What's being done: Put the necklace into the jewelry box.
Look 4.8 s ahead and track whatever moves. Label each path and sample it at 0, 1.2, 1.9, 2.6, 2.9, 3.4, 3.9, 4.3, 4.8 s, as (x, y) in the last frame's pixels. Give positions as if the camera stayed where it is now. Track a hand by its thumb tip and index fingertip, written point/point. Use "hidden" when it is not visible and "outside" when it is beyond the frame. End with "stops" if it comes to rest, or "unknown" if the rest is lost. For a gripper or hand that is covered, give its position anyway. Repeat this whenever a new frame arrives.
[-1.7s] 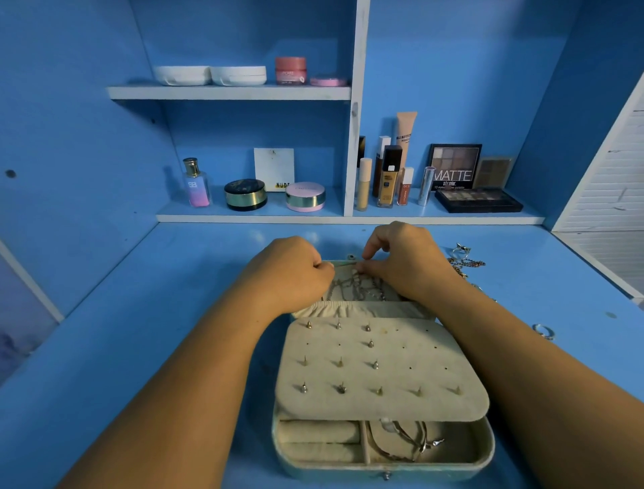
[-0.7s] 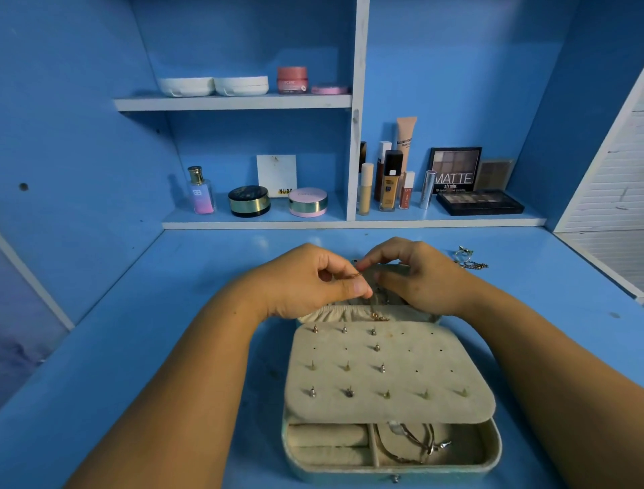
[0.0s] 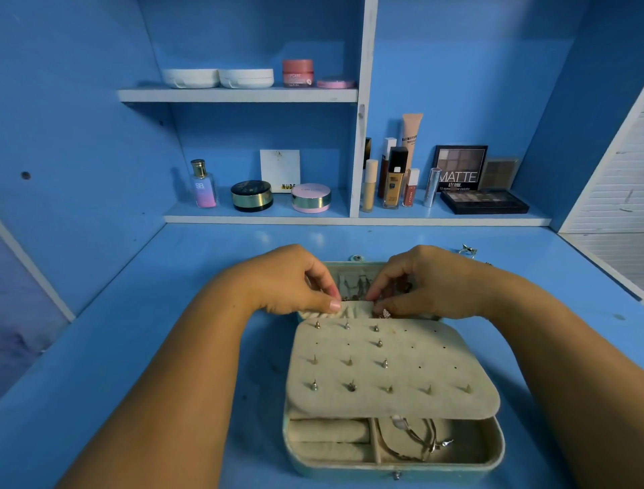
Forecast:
gold pendant necklace: (382, 310) (378, 310) (373, 293) (371, 293) (366, 290) stops
thin beaded chain necklace: (476, 265) (476, 265) (476, 265) (476, 265) (476, 265) (476, 265) (476, 265) (484, 265) (493, 265)
left hand: (345, 307)/(341, 303) (344, 304)/(341, 302) (344, 304)/(341, 303) (343, 300)/(340, 299) (343, 300)/(341, 300) (342, 300)/(340, 299) (360, 295)/(347, 247) (367, 293)/(355, 257) (365, 293)/(364, 251)
right hand: (372, 312)/(365, 303) (379, 313)/(360, 316) (364, 283)/(359, 281) (364, 276)/(356, 295) (365, 287)/(358, 290) (358, 297)/(351, 304) (479, 256)/(482, 265) (478, 263)/(497, 273) (483, 266)/(500, 273)

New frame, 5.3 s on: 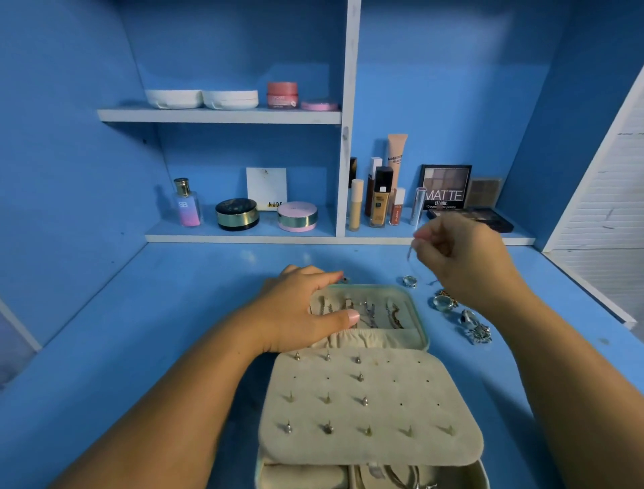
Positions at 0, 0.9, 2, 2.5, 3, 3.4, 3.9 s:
thin beaded chain necklace: (411, 252) (340, 243) (366, 289) (360, 291) (357, 276) (354, 268) (356, 290)
left hand: (358, 314)/(346, 266) (320, 247)/(321, 260) (343, 285)/(337, 287) (359, 284)/(354, 283) (348, 269)/(344, 268) (334, 273)/(330, 273) (337, 276)/(332, 278)
right hand: (416, 238)/(416, 240) (374, 258)/(364, 265) (394, 292)/(385, 282) (367, 309)/(357, 298) (365, 281)/(366, 287) (378, 272)/(378, 274) (375, 294)/(372, 291)

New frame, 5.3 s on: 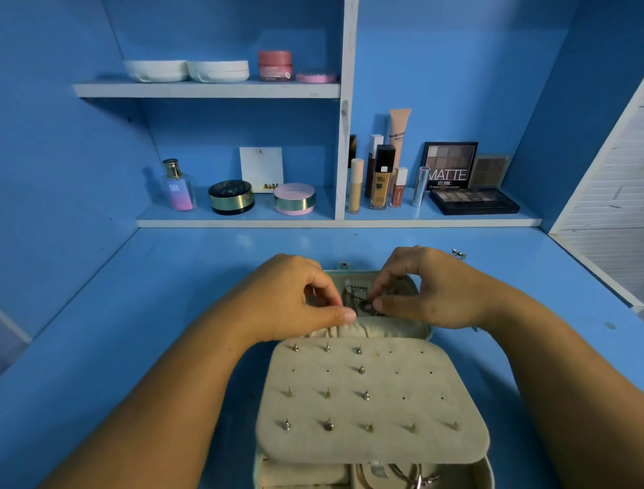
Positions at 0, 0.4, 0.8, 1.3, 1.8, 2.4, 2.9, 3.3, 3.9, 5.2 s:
gold chain necklace: hidden hidden hidden (451, 279) (452, 271) (333, 258) (335, 249) (334, 261) (332, 267) (325, 287)
left hand: (358, 314)/(344, 309) (353, 316)/(343, 314) (350, 323)/(341, 317) (350, 310)/(340, 264) (353, 309)/(341, 264) (349, 268)/(353, 261) (322, 239)/(327, 245) (326, 227)/(331, 239) (327, 234)/(327, 239) (319, 271)/(317, 272)
right hand: (373, 302)/(368, 300) (366, 313)/(364, 319) (379, 280)/(378, 283) (460, 253)/(458, 257) (457, 244)/(452, 257) (341, 253)/(333, 231) (350, 252)/(344, 250) (343, 273)/(346, 254) (333, 257)/(328, 273) (336, 276)/(326, 273)

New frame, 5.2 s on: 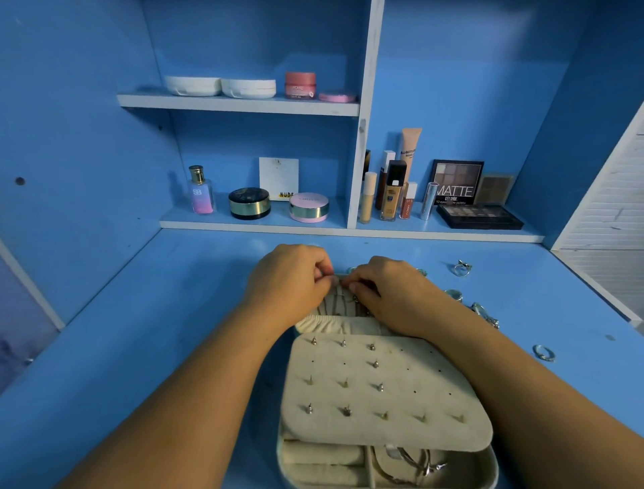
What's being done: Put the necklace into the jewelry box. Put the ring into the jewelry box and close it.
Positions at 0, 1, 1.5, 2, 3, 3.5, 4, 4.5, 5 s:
teal jewelry box: (383, 391) (383, 391) (383, 391) (383, 391) (383, 391) (385, 388) (381, 385) (386, 367) (382, 375)
gold chain necklace: (338, 290) (329, 300) (335, 303) (337, 303) (339, 303) (339, 303) (339, 303) hidden hidden
left hand: (334, 274)/(331, 275) (323, 274)/(329, 263) (331, 299)/(339, 264) (321, 283)/(333, 265) (323, 286)/(333, 266) (328, 283)/(332, 268) (325, 281)/(330, 269) (301, 262)/(309, 286) (304, 275)/(311, 279)
right hand: (350, 279)/(340, 277) (354, 282)/(344, 282) (343, 317)/(338, 317) (340, 321)/(341, 321) (380, 298)/(374, 301) (447, 443)/(377, 357) (431, 391)/(393, 313) (404, 270)/(399, 257) (398, 298)/(409, 267)

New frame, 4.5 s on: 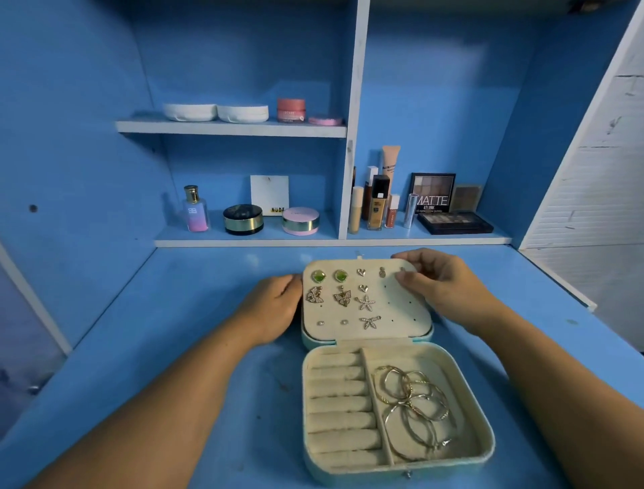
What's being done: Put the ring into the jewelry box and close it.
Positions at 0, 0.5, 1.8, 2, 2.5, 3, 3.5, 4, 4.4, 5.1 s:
teal jewelry box: (387, 363) (384, 371) (377, 361) (377, 360) (299, 370) (370, 337) (388, 339) stops
small silver ring: (409, 277) (409, 277) (409, 277) (409, 277) (409, 277) (409, 277) (409, 277) (416, 276) (372, 297) (355, 307)
left hand: (303, 272)/(310, 295) (306, 284)/(312, 288) (318, 286)/(310, 265) (318, 292)/(307, 266) (255, 300)/(244, 291) (319, 299)/(303, 270) (340, 304)/(315, 266) (340, 304)/(317, 265) (356, 304)/(355, 290) (363, 310)/(363, 304)
right hand: (396, 274)/(391, 263) (394, 299)/(399, 271) (422, 267)/(414, 270) (395, 292)/(413, 315) (336, 331)/(340, 319) (391, 307)/(386, 290) (441, 263)/(429, 251) (411, 276)/(412, 273) (371, 296)/(374, 296) (433, 300)/(432, 291)

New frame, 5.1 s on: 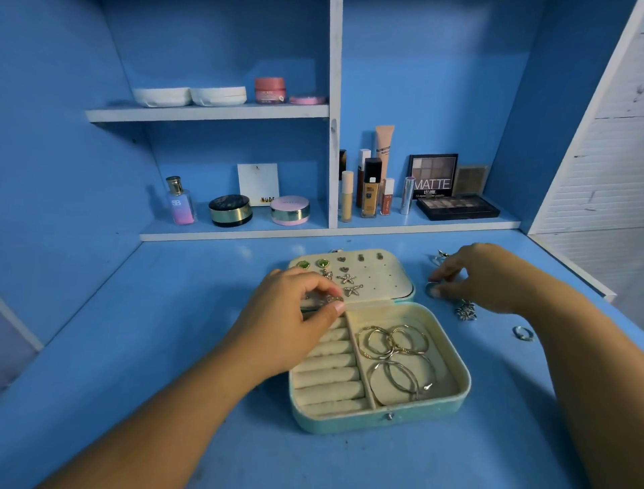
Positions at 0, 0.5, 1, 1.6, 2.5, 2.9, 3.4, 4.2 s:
small silver ring: (332, 300) (325, 303) (316, 315) (310, 328) (306, 329) stops
silver ring with dark stone: (434, 289) (416, 266) (375, 283) (373, 284) (370, 288) (356, 297) (332, 328) (333, 336)
left hand: (343, 303)/(344, 297) (326, 312)/(325, 306) (315, 317)/(328, 309) (317, 320)/(325, 315) (323, 333)/(325, 327) (325, 384)/(320, 265) (322, 404)/(325, 276) (318, 403)/(327, 277)
right hand: (426, 291)/(427, 282) (407, 270)/(413, 261) (366, 292)/(370, 279) (364, 293)/(368, 281) (360, 296)/(364, 285) (357, 309)/(350, 292) (334, 334)/(331, 322) (348, 310)/(344, 308)

